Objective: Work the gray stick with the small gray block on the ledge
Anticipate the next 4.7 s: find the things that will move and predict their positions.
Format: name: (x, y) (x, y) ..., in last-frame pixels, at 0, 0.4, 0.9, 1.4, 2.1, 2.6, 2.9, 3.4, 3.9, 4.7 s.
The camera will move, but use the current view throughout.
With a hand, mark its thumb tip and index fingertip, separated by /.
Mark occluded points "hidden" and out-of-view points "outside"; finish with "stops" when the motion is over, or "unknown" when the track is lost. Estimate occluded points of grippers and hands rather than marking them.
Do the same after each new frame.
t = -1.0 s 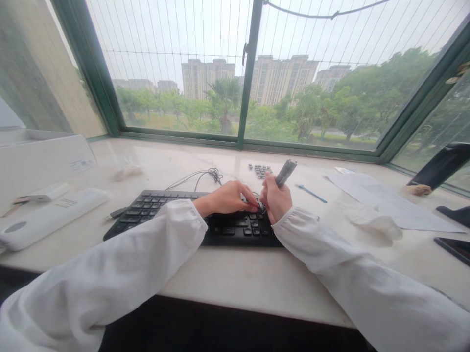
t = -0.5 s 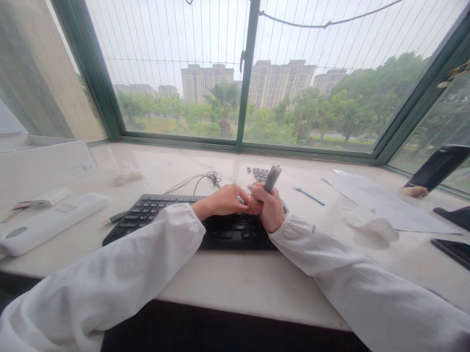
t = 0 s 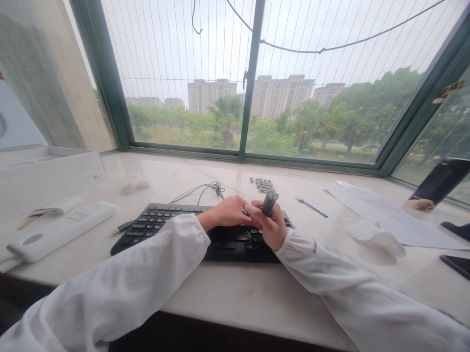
gray stick-shaped prying tool: (269, 203) (281, 194) (274, 205) (272, 198) (274, 194) (274, 191) (271, 192) (272, 190) (267, 192) (277, 195)
small dark gray keycap: hidden hidden hidden (265, 215) (262, 203) (261, 203) (260, 206) (258, 205) (256, 206) (249, 182)
left hand: (258, 224)/(254, 224) (260, 225)/(258, 222) (261, 216)/(259, 215) (265, 213)/(263, 211) (265, 207)/(262, 201) (262, 206)/(260, 205) (264, 211)/(260, 208) (262, 211)/(257, 205) (260, 213)/(258, 207) (250, 184)/(249, 181)
right hand: (245, 213)/(259, 228) (259, 193)/(270, 211) (271, 225)/(271, 221) (268, 223)/(265, 212) (260, 211)/(265, 202) (261, 211)/(260, 203) (261, 213)/(259, 204) (263, 210)/(258, 206) (259, 207)/(259, 210) (280, 201)/(282, 200)

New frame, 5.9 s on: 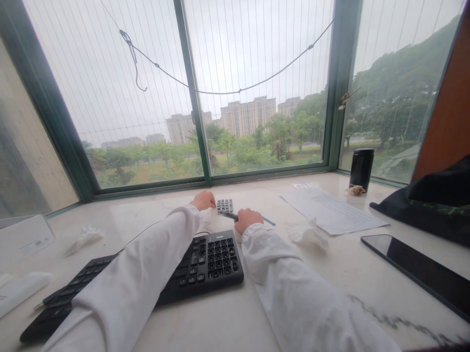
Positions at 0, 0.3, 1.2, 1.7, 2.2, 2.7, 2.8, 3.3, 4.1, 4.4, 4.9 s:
gray stick-shaped prying tool: (231, 216) (231, 216) (231, 216) (232, 214) (231, 195) (219, 213) (217, 216) (214, 216) (201, 226) (198, 229) (197, 230)
left hand: (214, 207)/(214, 205) (214, 208)/(214, 206) (213, 208)/(213, 206) (213, 206)/(213, 205) (204, 254)/(204, 249) (201, 263)/(204, 260) (200, 263)/(203, 260) (200, 264)/(201, 259) stops
right hand: (237, 221)/(239, 219) (237, 221)/(239, 219) (237, 221)/(239, 220) (234, 218)/(239, 218) (219, 193)/(223, 208) (206, 208)/(213, 228) (204, 211)/(211, 231) (201, 214)/(207, 235) (185, 228)/(193, 244) (183, 231)/(192, 247) (184, 232)/(191, 248)

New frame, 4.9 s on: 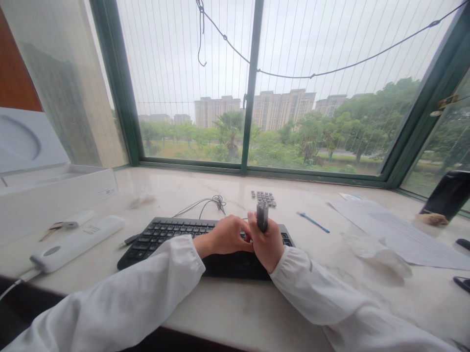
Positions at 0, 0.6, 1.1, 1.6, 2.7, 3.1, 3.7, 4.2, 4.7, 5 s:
gray stick-shaped prying tool: (262, 217) (263, 217) (255, 222) (257, 221) (267, 206) (264, 210) (260, 212) (265, 205) (281, 209) (281, 209)
small dark gray keycap: hidden hidden hidden hidden (256, 223) (251, 219) (250, 218) (249, 219) (240, 208) (248, 199)
left hand: (256, 249)/(253, 244) (256, 247)/(252, 244) (254, 246)/(250, 241) (255, 247)/(248, 243) (256, 225)/(254, 224) (253, 222)/(251, 215) (252, 223)/(250, 218) (251, 222)/(250, 219) (241, 210)/(239, 207) (249, 200)/(247, 198)
right hand: (249, 215)/(252, 232) (249, 216)/(252, 233) (245, 223)/(248, 236) (246, 220)/(250, 236) (256, 210)/(266, 220) (253, 220)/(255, 224) (252, 219)/(256, 227) (262, 209)/(260, 217) (288, 216)/(290, 216) (289, 217)/(289, 215)

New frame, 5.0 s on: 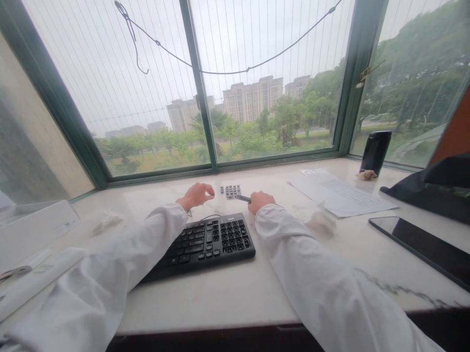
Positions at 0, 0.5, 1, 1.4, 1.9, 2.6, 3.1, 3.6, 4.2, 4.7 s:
gray stick-shaped prying tool: (245, 198) (244, 199) (243, 200) (243, 199) (243, 200) (237, 192) (238, 183) (236, 184) (230, 190) (223, 191)
left hand: (214, 197)/(213, 196) (222, 194)/(222, 193) (223, 195)/(223, 194) (223, 195)/(222, 193) (223, 195)/(222, 193) (205, 204)/(204, 206) (203, 209)/(200, 211) (209, 217)/(205, 218) (209, 223)/(212, 225) (210, 223)/(212, 223)
right hand: (251, 204)/(253, 202) (251, 204)/(252, 202) (250, 205)/(251, 202) (251, 205)/(251, 202) (250, 205)/(251, 202) (243, 195)/(242, 195) (232, 187)/(235, 188) (222, 185)/(233, 201) (217, 186)/(229, 204) (210, 187)/(220, 202)

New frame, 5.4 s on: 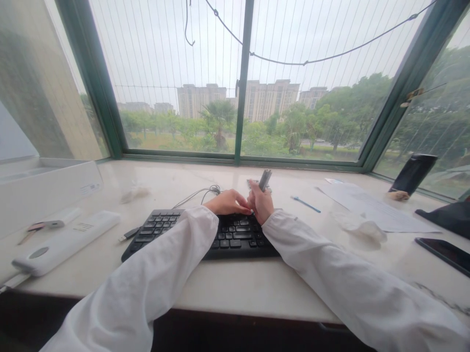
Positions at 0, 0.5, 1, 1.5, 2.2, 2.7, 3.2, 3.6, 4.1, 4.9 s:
gray stick-shaped prying tool: (264, 182) (258, 185) (271, 173) (257, 190) (257, 190) (257, 187) (258, 188) (259, 187) (270, 190) (268, 193)
left hand: (251, 213)/(248, 212) (250, 213)/(246, 212) (247, 200)/(246, 199) (250, 198)/(249, 198) (252, 200)/(253, 198) (250, 199)/(250, 195) (249, 197)/(251, 193) (250, 197)/(251, 196) (244, 196)/(245, 194) (237, 179)/(237, 179)
right hand: (250, 180)/(258, 196) (244, 184)/(249, 201) (257, 177)/(259, 191) (249, 197)/(253, 202) (250, 197)/(250, 203) (251, 195)/(250, 198) (252, 197)/(250, 193) (252, 196)/(251, 195) (275, 196)/(277, 195) (276, 202)/(275, 197)

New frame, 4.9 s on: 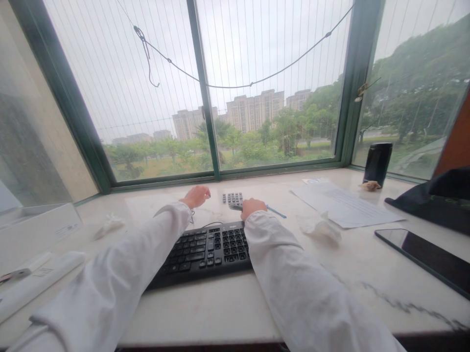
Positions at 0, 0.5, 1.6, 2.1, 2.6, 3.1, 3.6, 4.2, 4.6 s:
gray stick-shaped prying tool: (236, 206) (238, 208) (237, 208) (237, 208) (232, 202) (223, 196) (227, 190) (221, 201) (225, 200)
left hand: (209, 197)/(209, 196) (219, 194)/(219, 191) unknown
right hand: (244, 214)/(245, 209) (245, 214)/(245, 210) (244, 215)/(245, 210) (245, 214)/(245, 210) (238, 205)/(240, 206) (228, 199)/(229, 198) (217, 192)/(225, 204) (210, 197)/(216, 216) (211, 202)/(220, 214)

